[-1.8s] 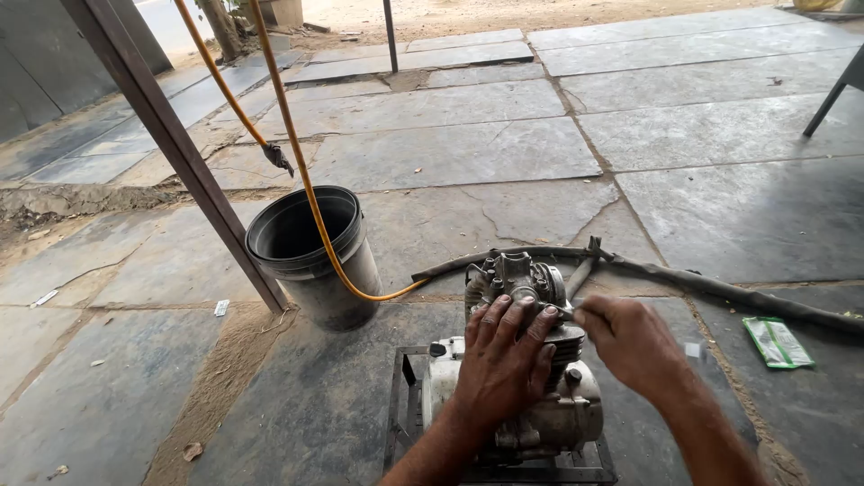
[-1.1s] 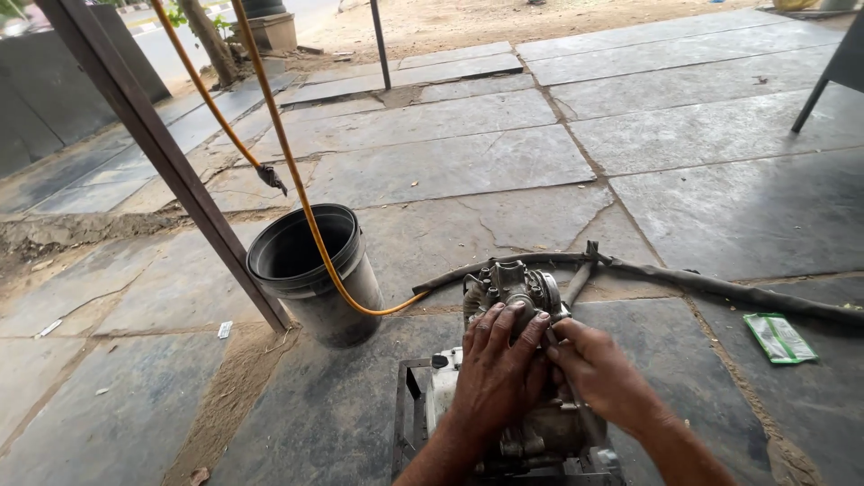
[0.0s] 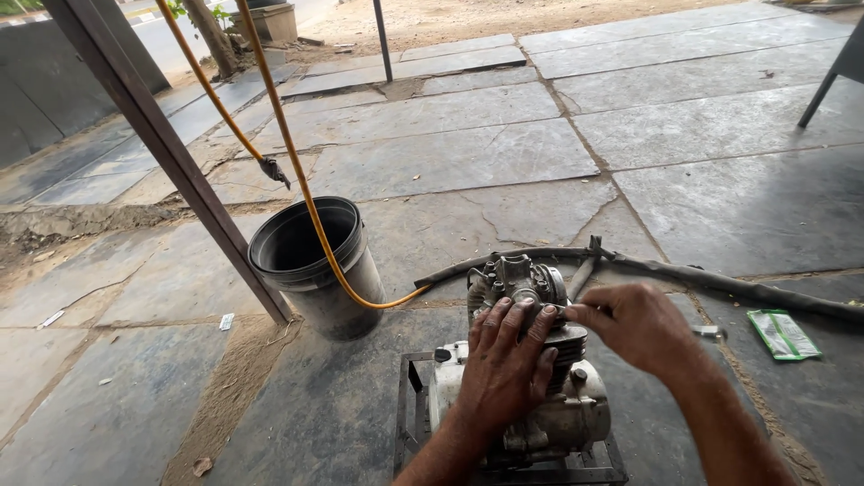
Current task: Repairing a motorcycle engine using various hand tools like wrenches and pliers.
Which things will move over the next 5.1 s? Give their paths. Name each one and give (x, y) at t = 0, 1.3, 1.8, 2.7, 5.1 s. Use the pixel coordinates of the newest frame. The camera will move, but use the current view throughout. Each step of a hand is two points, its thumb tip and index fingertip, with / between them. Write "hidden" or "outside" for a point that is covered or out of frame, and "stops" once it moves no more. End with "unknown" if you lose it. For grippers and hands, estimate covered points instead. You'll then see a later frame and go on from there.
offset double ring spanner: (641, 321) (629, 283) (628, 300) (617, 335) hidden
left hand: (551, 354)/(548, 309) (549, 354)/(544, 304) (548, 353)/(545, 307) (538, 341)/(503, 288) unknown
right hand: (568, 313)/(583, 323) (556, 308)/(578, 300) (566, 314)/(604, 314) (623, 327)/(614, 363) unknown

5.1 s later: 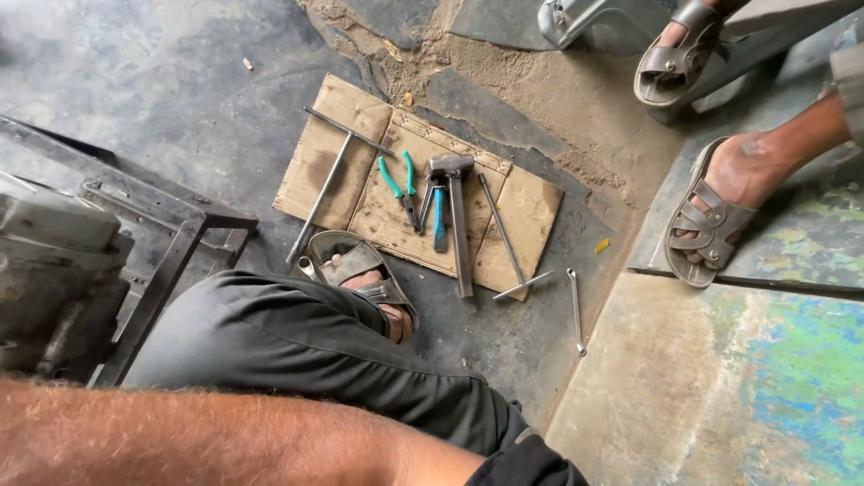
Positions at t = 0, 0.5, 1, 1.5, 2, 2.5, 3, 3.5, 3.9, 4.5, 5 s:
offset double ring spanner: hidden outside outside outside outside (132, 156) outside outside outside outside (99, 224)

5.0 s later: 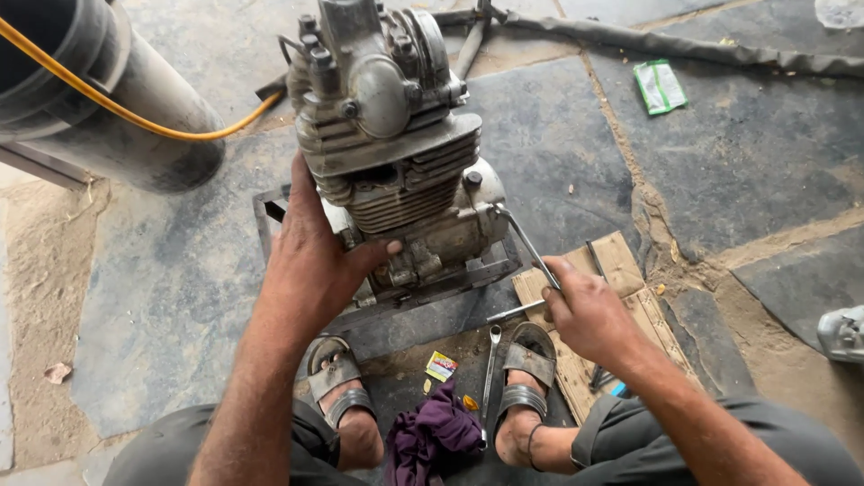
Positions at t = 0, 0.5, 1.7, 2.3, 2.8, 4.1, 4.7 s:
offset double ring spanner: (537, 259) (525, 254) (520, 261) (528, 277) (529, 290) (444, 331) hidden
left hand: (391, 248)/(296, 143) (397, 239)/(297, 155) (391, 239)/(295, 160) (353, 302)/(285, 220) (348, 316)/(289, 233) (349, 314)/(289, 229) (353, 264)/(342, 241)
right hand: (543, 289)/(541, 264) (528, 295)/(520, 254) (525, 285)/(530, 249) (535, 274)/(526, 257) (548, 236)/(535, 259) (447, 326)/(463, 326) (567, 336)/(572, 341)

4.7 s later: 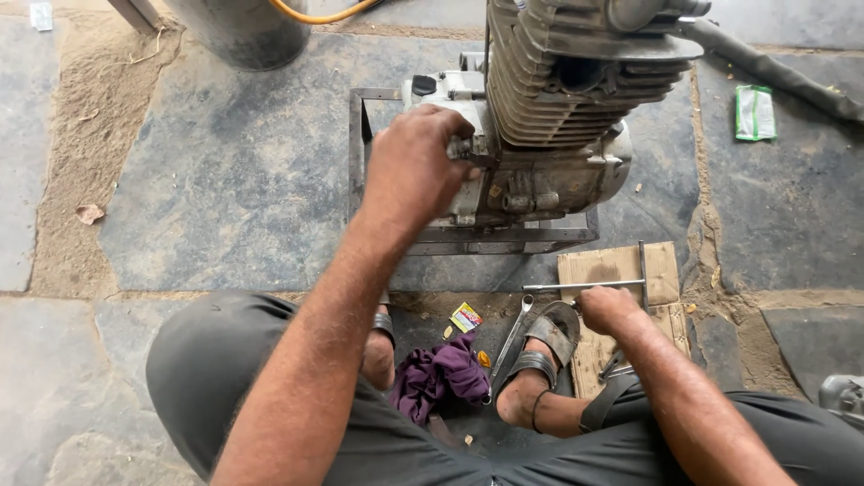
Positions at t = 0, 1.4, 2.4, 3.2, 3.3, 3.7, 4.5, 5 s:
T-handle socket wrench: (583, 285) (588, 274) (599, 275) (719, 396) outside (490, 427) (484, 397) (498, 404)
left hand: (469, 164)/(463, 138) (470, 177)/(451, 159) (433, 162)/(419, 146) (468, 197)/(435, 170) (489, 244)/(467, 231) (461, 272)/(473, 273) (471, 261)/(477, 268) (227, 430)/(236, 374)
right hand: (586, 309)/(587, 315) (618, 293)/(616, 291) (605, 279)/(604, 279) (624, 292)/(618, 290) (581, 335)/(579, 331) (439, 419)/(438, 408) (434, 416)/(425, 407) (432, 380)/(429, 381)

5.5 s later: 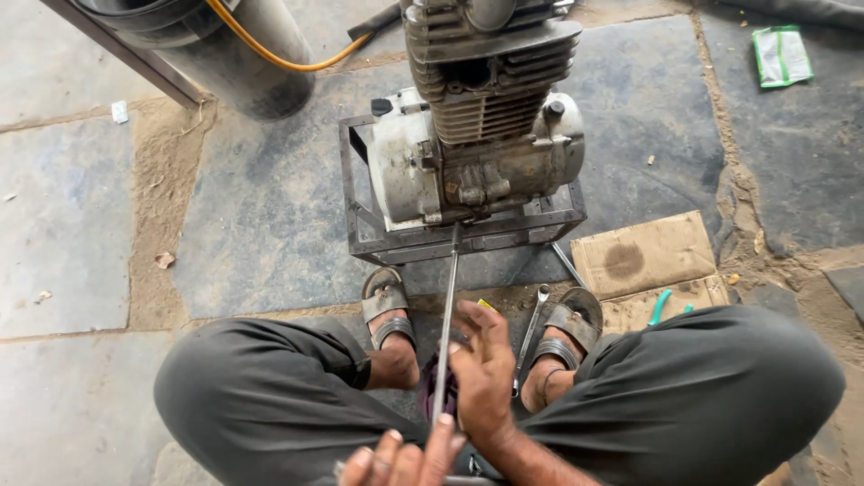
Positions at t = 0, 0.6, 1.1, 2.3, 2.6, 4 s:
T-handle socket wrench: (445, 344) (436, 319) (440, 330) (448, 371) (454, 352) (438, 357)
left hand: (457, 437)/(435, 418) (439, 430)/(424, 394) (466, 435)/(439, 387) outside/(471, 384) (504, 440)/(463, 376) (400, 455)/(435, 425)
right hand: (444, 341)/(450, 318) (442, 320)/(416, 342) (460, 309)/(429, 333) (474, 429)/(443, 475) (460, 464)/outside (425, 436)/(427, 447)

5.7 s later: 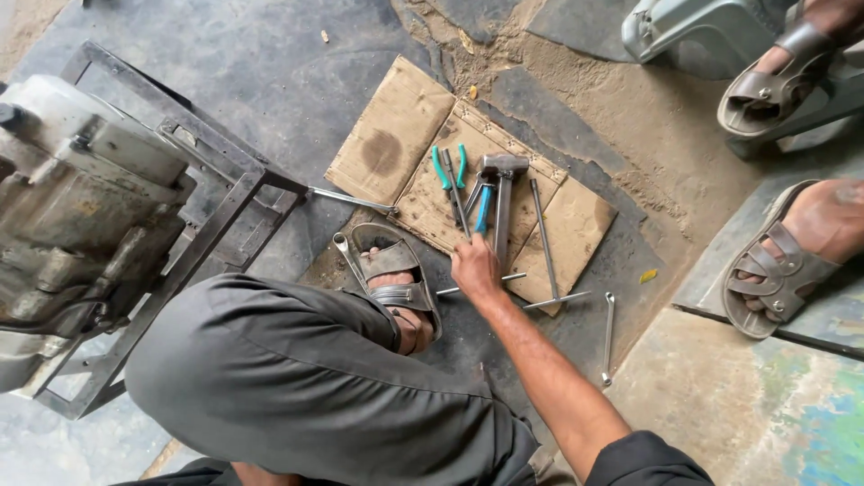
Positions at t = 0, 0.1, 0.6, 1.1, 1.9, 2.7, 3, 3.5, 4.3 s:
T-handle socket wrench: (460, 216) (477, 215) (417, 205) (417, 205) hidden hidden hidden hidden hidden
long offset double ring spanner: (609, 339) (609, 339) (609, 339) (582, 298) (527, 183) outside outside outside outside
right hand: (456, 252)/(456, 250) (462, 251)/(465, 247) (325, 266)/(328, 259) (576, 245)/(574, 241) (531, 130)/(533, 116) (74, 315)/(58, 315) (91, 338)/(72, 342) (113, 323)/(99, 325) (89, 333)/(127, 295)

